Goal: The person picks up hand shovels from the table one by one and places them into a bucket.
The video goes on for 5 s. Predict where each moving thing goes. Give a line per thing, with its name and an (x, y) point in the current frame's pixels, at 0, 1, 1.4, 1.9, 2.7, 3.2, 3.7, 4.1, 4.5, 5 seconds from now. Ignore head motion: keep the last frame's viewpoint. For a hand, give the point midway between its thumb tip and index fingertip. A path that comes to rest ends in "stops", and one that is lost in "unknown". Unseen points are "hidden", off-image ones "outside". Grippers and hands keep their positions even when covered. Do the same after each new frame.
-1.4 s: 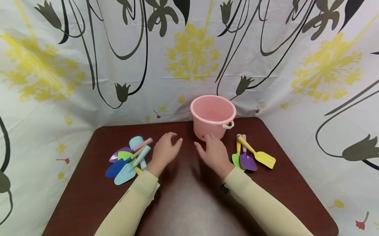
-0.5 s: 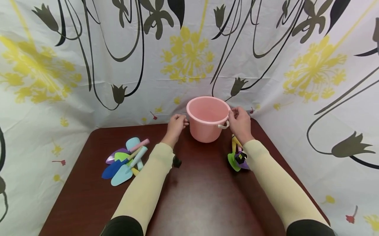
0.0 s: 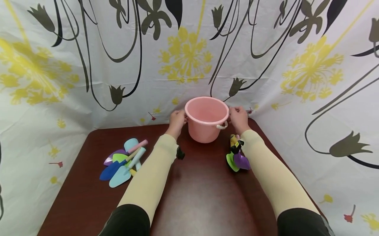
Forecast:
pink plastic bucket: (206, 119) (206, 120) (204, 119) (201, 121) (191, 129) (187, 136) (184, 138) stops
left hand: (189, 112) (190, 110) (189, 110) (183, 110) (172, 120) (167, 126) (164, 129) stops
right hand: (234, 108) (230, 107) (229, 108) (225, 109) (216, 118) (213, 124) (210, 127) stops

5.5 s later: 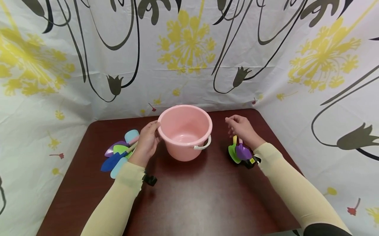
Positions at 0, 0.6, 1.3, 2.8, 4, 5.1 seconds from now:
yellow toy shovel: (257, 147) (257, 147) (249, 147) (248, 145) (208, 138) (173, 127)
right hand: (230, 121) (240, 125) (239, 129) (242, 128) (232, 112) (212, 92)

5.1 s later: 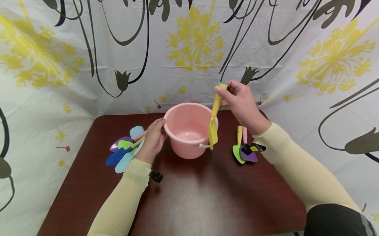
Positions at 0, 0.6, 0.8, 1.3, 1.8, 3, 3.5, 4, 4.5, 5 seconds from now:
yellow toy shovel: (214, 119) (198, 109) (193, 110) (186, 121) (180, 130) stops
right hand: (222, 91) (199, 82) (191, 84) (178, 102) (178, 116) (178, 125) (178, 127) (182, 117) (195, 103) (216, 107)

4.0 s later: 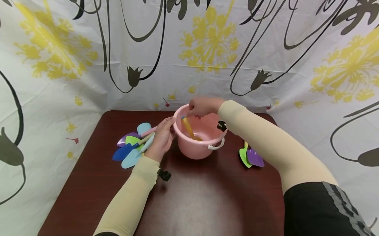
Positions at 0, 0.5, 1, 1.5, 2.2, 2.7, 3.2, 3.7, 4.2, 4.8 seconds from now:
right hand: (192, 117) (207, 103) (228, 109) (254, 119) (258, 133) (257, 137) (257, 138) (259, 138) (262, 134) (263, 130)

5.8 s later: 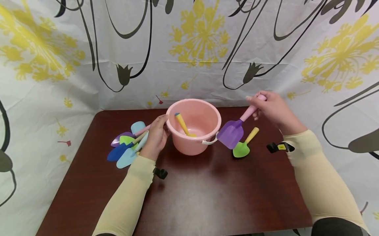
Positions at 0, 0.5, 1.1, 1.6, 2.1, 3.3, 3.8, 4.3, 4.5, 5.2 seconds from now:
purple toy shovel with pink handle: (238, 125) (224, 115) (211, 110) (199, 113) (189, 115) (188, 127) (189, 130) (189, 131) (190, 131) (193, 129)
right hand: (252, 102) (238, 90) (226, 86) (208, 90) (194, 93) (190, 111) (192, 119) (197, 120) (198, 120) (201, 112)

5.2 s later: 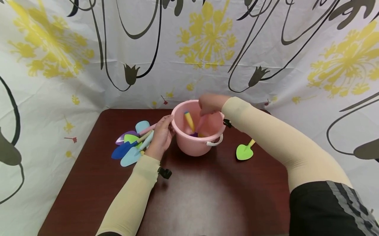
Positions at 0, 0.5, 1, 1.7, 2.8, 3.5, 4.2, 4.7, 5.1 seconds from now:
green toy shovel with yellow handle: (247, 148) (247, 148) (247, 148) (247, 148) (250, 148) (245, 148) (243, 145) (246, 144) (243, 135)
right hand: (206, 114) (216, 106) (234, 107) (253, 127) (259, 143) (259, 145) (258, 146) (261, 145) (257, 136)

